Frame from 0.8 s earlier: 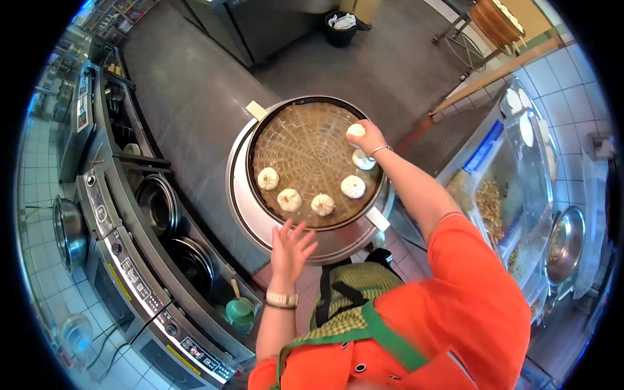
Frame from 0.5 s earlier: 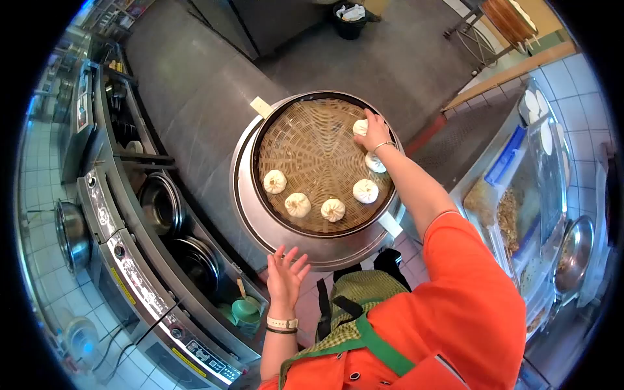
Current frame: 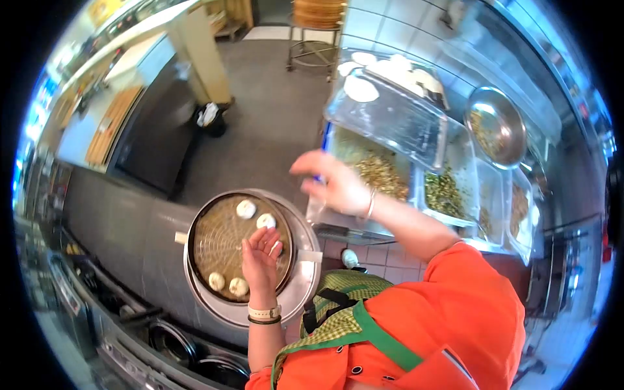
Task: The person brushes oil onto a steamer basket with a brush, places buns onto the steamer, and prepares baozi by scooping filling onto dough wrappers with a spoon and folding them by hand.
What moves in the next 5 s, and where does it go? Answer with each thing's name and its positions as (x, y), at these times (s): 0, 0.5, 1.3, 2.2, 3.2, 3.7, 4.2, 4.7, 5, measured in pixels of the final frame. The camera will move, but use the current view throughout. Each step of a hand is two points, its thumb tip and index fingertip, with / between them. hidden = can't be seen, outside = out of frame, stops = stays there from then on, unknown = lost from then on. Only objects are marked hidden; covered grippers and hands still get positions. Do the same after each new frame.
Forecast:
round white dough wrapper: (361, 89) (356, 91) (357, 121) (355, 226) (334, 218) (329, 191) (358, 168) (354, 169) (359, 169)
long metal spoon: hidden (410, 206) (410, 206) hidden (372, 190) (409, 178) (386, 184) (396, 180) (394, 184)
left hand: (243, 240)/(264, 229) (359, 124)/(359, 126) (338, 108)/(353, 111) (343, 206)/(362, 195) (321, 207)/(332, 199) (319, 177)/(332, 172) (343, 153)/(357, 140) (335, 158)/(355, 146) (344, 156)/(359, 148)
right hand: (308, 188)/(298, 171) (361, 85)/(367, 87) (376, 131)/(372, 119) (369, 203)/(362, 187) (380, 192)/(376, 194) (412, 182)/(401, 187) (399, 210)/(390, 184) (406, 202)/(399, 179) (401, 202)/(396, 182)

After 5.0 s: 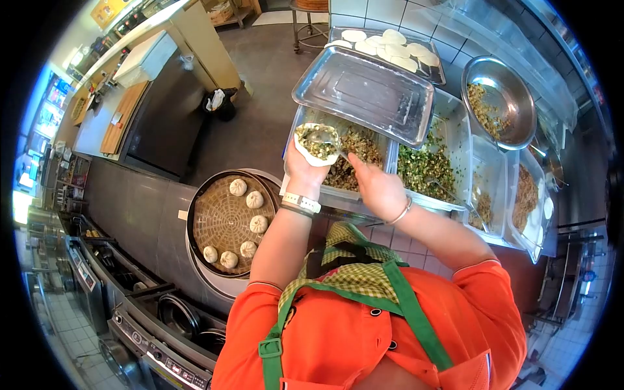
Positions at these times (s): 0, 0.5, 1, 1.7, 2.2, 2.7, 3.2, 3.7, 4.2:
round white dough wrapper: (318, 143) (316, 143) (308, 146) (315, 139) (308, 145) (316, 150) (325, 153) (332, 156) (337, 160)
long metal spoon: (344, 156) (345, 162) (350, 153) hidden hidden hidden (378, 188) stops
left hand: (302, 131)/(315, 122) (299, 130)/(314, 122) (293, 132)/(309, 124) (287, 132)/(308, 116) (283, 140)/(299, 125) (292, 140)/(309, 126) (304, 137)/(324, 129) (313, 137)/(331, 133) (324, 137)/(337, 137)
right hand: (360, 177)/(353, 155) (363, 173)/(349, 172) (372, 166)/(362, 159) (327, 159)/(334, 163) (330, 147)/(330, 146) (333, 149)/(338, 144) (344, 144)/(351, 133) (346, 148)/(351, 140) (351, 153)/(354, 146)

